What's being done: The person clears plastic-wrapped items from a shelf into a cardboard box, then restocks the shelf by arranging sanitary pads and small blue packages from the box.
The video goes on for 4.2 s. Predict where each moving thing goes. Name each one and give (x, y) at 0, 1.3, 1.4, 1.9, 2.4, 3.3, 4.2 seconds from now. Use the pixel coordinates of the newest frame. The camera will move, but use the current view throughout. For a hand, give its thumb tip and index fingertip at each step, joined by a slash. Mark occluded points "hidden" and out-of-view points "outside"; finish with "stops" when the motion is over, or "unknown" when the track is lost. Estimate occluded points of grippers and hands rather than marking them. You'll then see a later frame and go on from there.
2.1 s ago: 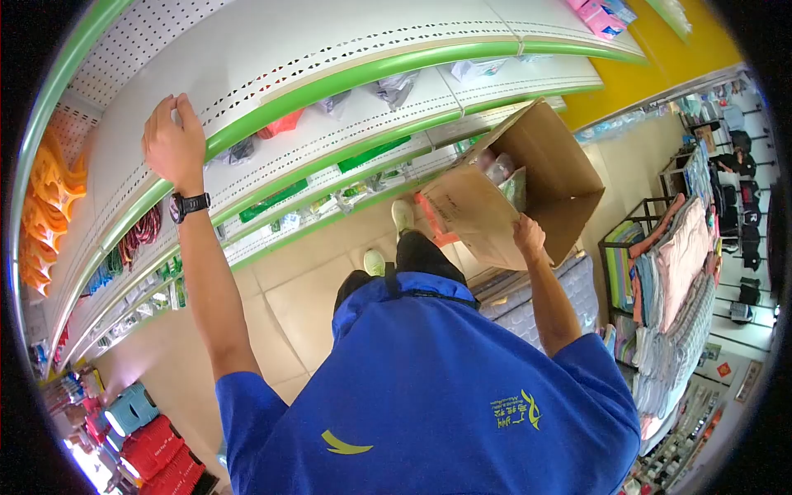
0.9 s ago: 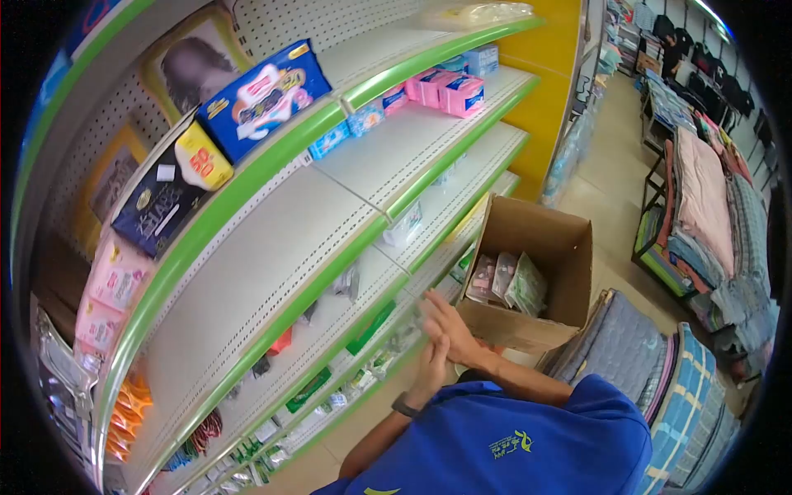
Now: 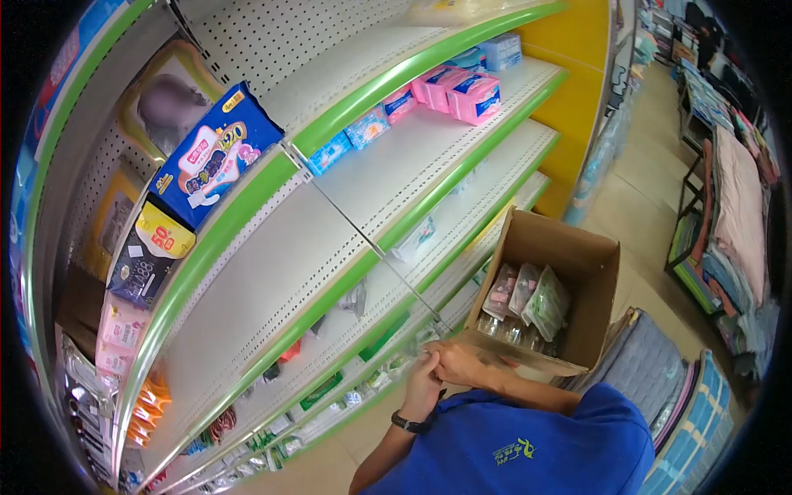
left hand: (432, 352)/(439, 349) (413, 363)/(413, 354) (411, 366)/(409, 358) (439, 402)/(432, 382) (307, 425)/(295, 411) (184, 386)/(182, 386) (178, 391)/(187, 400)
right hand: (430, 359)/(426, 347) (426, 331)/(405, 352) (412, 336)/(395, 356) (374, 306)/(375, 305) (285, 258)/(285, 243) (299, 252)/(310, 247) (294, 257)/(316, 260)

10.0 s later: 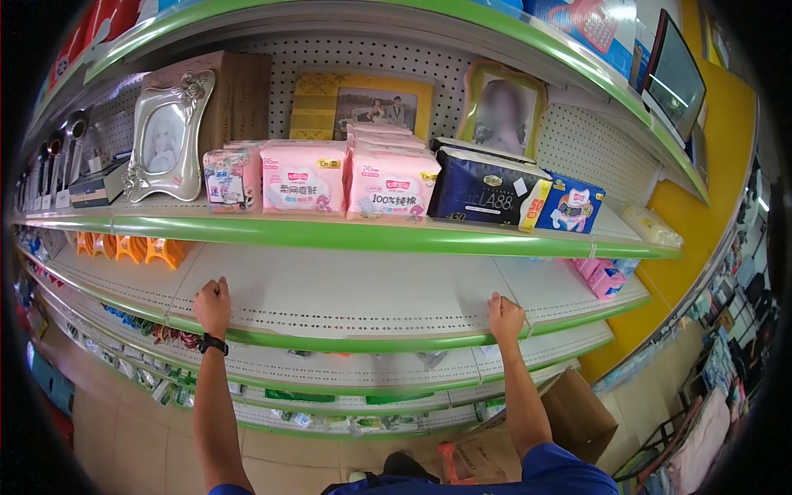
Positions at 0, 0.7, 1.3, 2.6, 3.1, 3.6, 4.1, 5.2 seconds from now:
left hand: (222, 279)/(218, 294) (221, 278)/(218, 295) (223, 278)/(219, 295) (221, 277)/(216, 294) (223, 278)/(218, 294) (222, 278)/(218, 295) (224, 278)/(218, 295) (510, 260)/(515, 240)

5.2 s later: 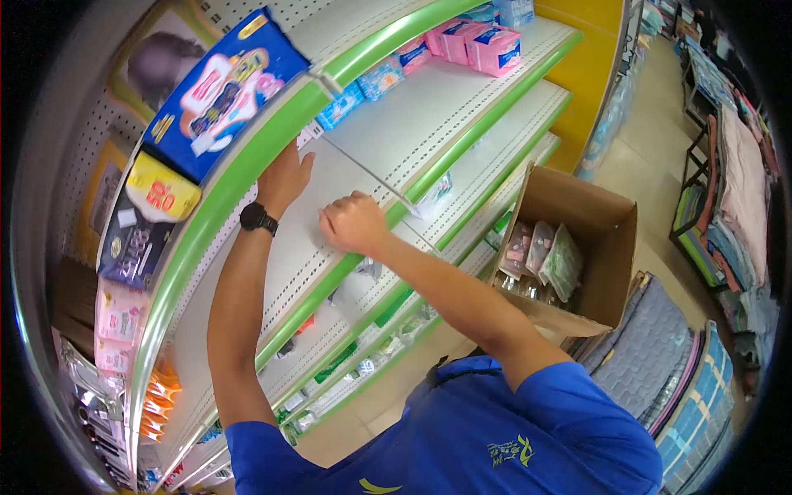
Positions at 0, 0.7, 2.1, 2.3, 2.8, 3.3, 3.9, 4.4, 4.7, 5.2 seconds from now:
small bright blue packs: (339, 106) (348, 95) (190, 319) (182, 322) (181, 317) (172, 334) (168, 338) (171, 330) stops
left hand: (308, 155)/(296, 131) (339, 113)/(326, 99) (186, 334)/(172, 324) (174, 333)/(163, 327) (180, 323)/(171, 319) (177, 324)/(169, 322) (175, 322)/(169, 319) (263, 291)/(249, 280) (269, 288)/(259, 282) (264, 289)/(260, 288)
right hand: (324, 215)/(338, 223) (325, 215)/(339, 225) (315, 215)/(326, 218) (315, 214)/(327, 217) (317, 212)/(328, 212) (316, 211)/(331, 211) (312, 212)/(329, 212) (318, 211)/(329, 212) (360, 119)/(359, 92) (378, 71)/(362, 56)

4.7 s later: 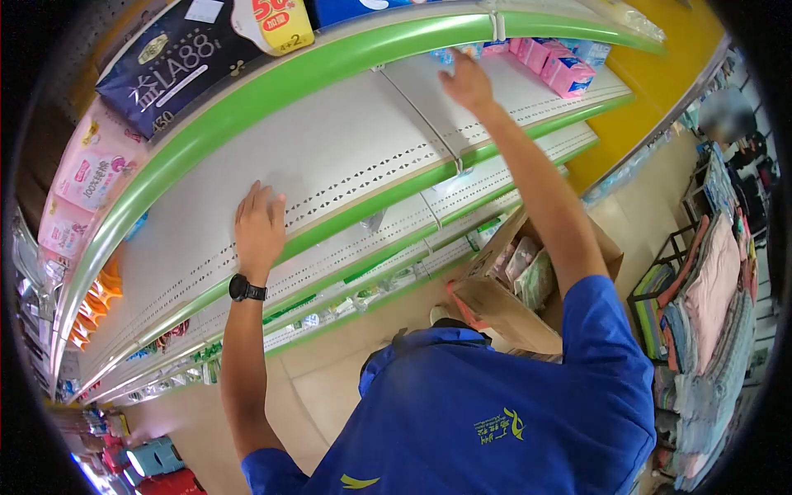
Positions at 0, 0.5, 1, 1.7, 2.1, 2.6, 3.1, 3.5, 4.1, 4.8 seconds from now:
small light blue patterned packs: (453, 54) (453, 57) (452, 59) (266, 118) (166, 204) (156, 211) (144, 217) (149, 213) stops
left hand: (280, 200)/(268, 191) (275, 199)/(269, 198) (270, 203)/(265, 204) (267, 207)/(263, 215) (268, 213)/(267, 215) (276, 215)/(275, 210) (271, 196)/(266, 185) (284, 206)/(278, 189) (266, 208)/(266, 214) (275, 201)/(273, 199)
right hand: (443, 72)/(452, 49) (464, 40)/(456, 20) (455, 44)/(448, 25) (283, 131)/(259, 102) (173, 214)/(148, 186) (169, 218)/(142, 198) (156, 226)/(130, 200) (141, 225)/(127, 191) (216, 130)/(219, 119) (483, 79)/(482, 59)

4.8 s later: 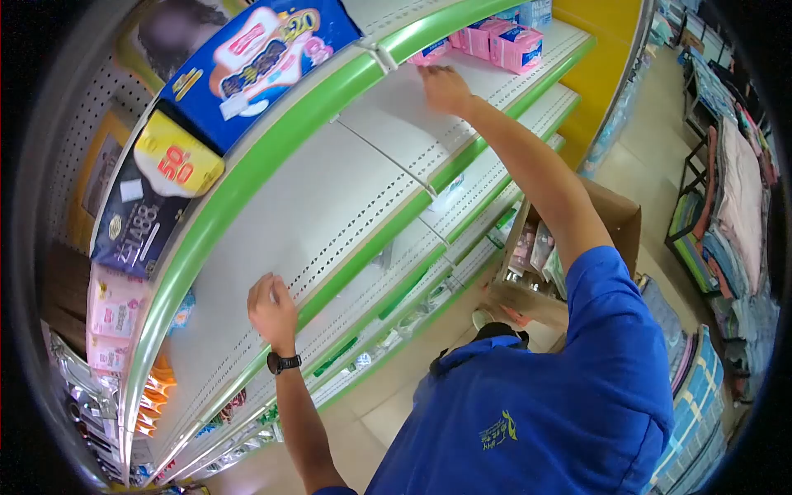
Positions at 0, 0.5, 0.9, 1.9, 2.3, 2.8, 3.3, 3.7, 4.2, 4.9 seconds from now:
small pink pack with blue label: (428, 52) hidden hidden (412, 67) (301, 172) (233, 243) (182, 306) (173, 324) (184, 307) (205, 276)
left hand: (275, 281)/(274, 279) (271, 282)/(272, 280) (269, 282)/(268, 284) (270, 287)/(271, 295) (270, 289)/(272, 295) (270, 288)/(272, 293) (274, 291)/(275, 295) (273, 289)/(276, 290) (270, 287)/(271, 288) (272, 282)/(271, 279)
right hand: (430, 92)/(422, 72) (422, 47)/(415, 27) (414, 46)/(404, 29) (408, 60)/(398, 44) (320, 164)/(292, 140) (257, 228)/(234, 201) (194, 276)/(180, 262) (189, 296)/(178, 272) (239, 201)/(224, 184) (439, 52)/(446, 30)

